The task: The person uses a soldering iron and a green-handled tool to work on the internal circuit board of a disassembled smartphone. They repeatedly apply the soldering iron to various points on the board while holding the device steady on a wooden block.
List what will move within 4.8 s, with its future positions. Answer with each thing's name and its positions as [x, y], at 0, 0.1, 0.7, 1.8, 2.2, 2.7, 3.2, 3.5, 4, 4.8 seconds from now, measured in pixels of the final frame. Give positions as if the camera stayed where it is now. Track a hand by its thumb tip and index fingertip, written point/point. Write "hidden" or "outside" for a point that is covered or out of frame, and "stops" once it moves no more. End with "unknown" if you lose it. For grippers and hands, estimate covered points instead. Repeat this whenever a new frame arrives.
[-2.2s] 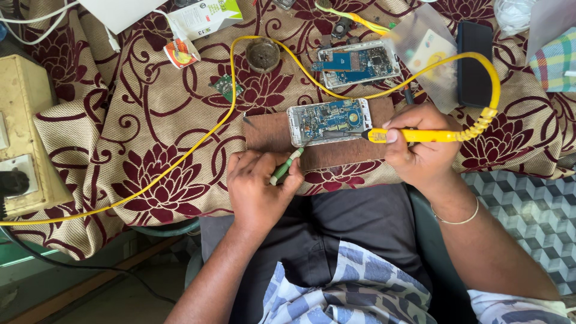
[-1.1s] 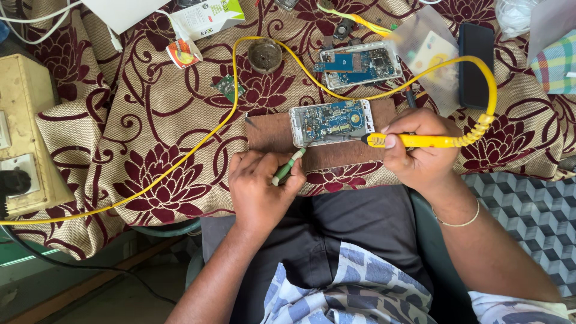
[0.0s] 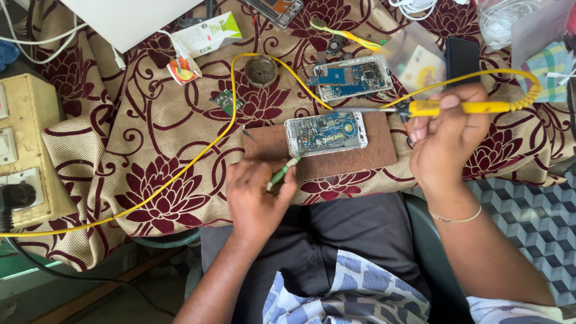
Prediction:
yellow soldering iron: [445, 108] [452, 102] [463, 90] [493, 84] [491, 79] [465, 88] [413, 53] [398, 53] [388, 63] [480, 91]
green-handled screwdriver: [284, 171] [283, 168] hidden hidden hidden [337, 157] stops
large blue circuit board: [356, 78] [356, 78] [356, 78] [363, 75] [360, 79] outside outside outside outside hidden
white and silver phone frame: [353, 78] [353, 78] [353, 78] [353, 78] [350, 83] [454, 81] stops
left hand: [293, 171]/[281, 170] [290, 170]/[279, 166] [293, 135]/[285, 122] [342, 95]/[337, 62] [337, 100]/[330, 74] outside outside outside outside [419, 110]/[369, 93]
right hand: [448, 97]/[443, 107] [456, 90]/[450, 101] [472, 80]/[464, 87] [507, 73]/[493, 78] [506, 70]/[487, 74] [471, 81]/[459, 81] [422, 47]/[412, 48] [405, 45]/[399, 46] [379, 67]/[378, 51] [490, 84]/[474, 82]

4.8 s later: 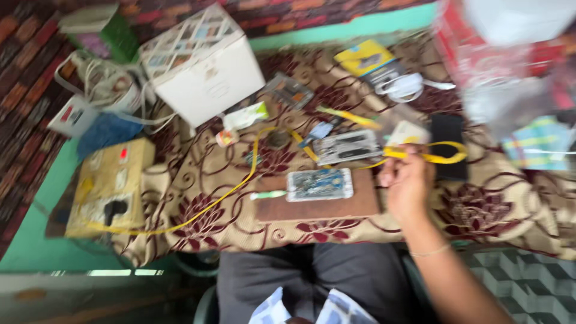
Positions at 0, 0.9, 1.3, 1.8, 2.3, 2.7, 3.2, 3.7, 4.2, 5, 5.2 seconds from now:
yellow soldering iron: [405, 154] [427, 162] [382, 149] [381, 145] [391, 140] [387, 139] [379, 141] [379, 141] [372, 150] [334, 159] [314, 153]
green-handled screwdriver: [269, 194] [269, 194] [269, 194] [249, 182] [248, 181] [255, 162] [261, 167] [262, 167] [273, 166] [282, 157] [278, 155]
left hand: [285, 155]/[276, 149] [247, 130]/[243, 126] [243, 150]/[249, 143] [252, 188]/[244, 168] [248, 185]/[239, 179] [261, 167]/[259, 159] [268, 167]/[265, 162] [269, 168]/[268, 161] [275, 166]/[275, 160] [282, 160]/[278, 155] [282, 161]/[279, 155]
right hand: [409, 149]/[400, 148] [439, 159]/[429, 159] [387, 143]/[380, 144] [385, 140]/[377, 143] [397, 136]/[387, 136] [396, 134]/[386, 135] [385, 134]/[379, 140] [384, 135]/[377, 140] [371, 144]/[370, 148] [320, 168]/[320, 163] [305, 165]/[308, 160]

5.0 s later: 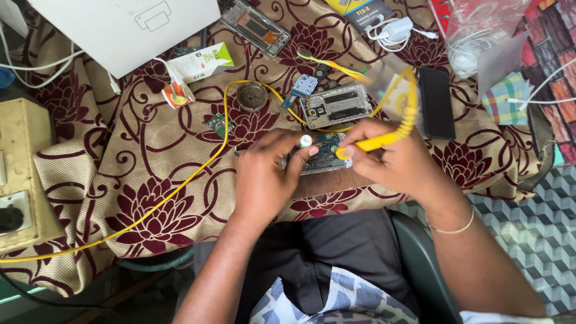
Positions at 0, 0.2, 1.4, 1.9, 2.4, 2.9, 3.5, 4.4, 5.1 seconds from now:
yellow soldering iron: [369, 145] [348, 139] [378, 216] [374, 220] [375, 223] [374, 231] [373, 219] [376, 210] [400, 154]
green-handled screwdriver: [305, 142] [299, 141] [296, 149] [295, 148] [298, 146] [298, 151] [295, 141] stops
right hand: [351, 155]/[349, 148] [337, 153]/[339, 146] [359, 203]/[365, 200] [357, 205]/[365, 203] [356, 210]/[366, 208] [356, 215]/[369, 216] [354, 204]/[365, 202] [359, 196]/[367, 194] [384, 145]/[387, 145]

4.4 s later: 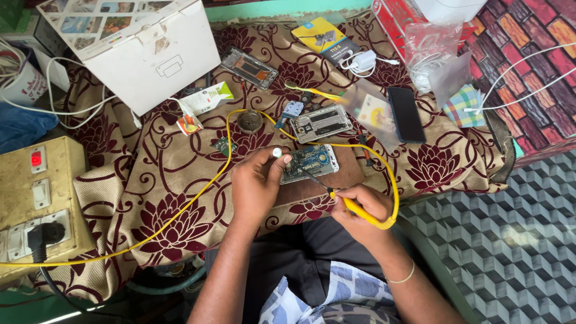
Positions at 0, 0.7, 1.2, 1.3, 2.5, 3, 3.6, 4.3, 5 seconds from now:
yellow soldering iron: [353, 206] [369, 160] [348, 191] [343, 196] [371, 172] [365, 180] stops
right hand: [338, 196]/[343, 193] [355, 155]/[357, 155] [331, 186]/[338, 180] [329, 191]/[336, 184] [358, 165]/[360, 166] [349, 175]/[352, 174] [348, 178]/[352, 177] [345, 180]/[348, 179] [349, 178]/[352, 177]

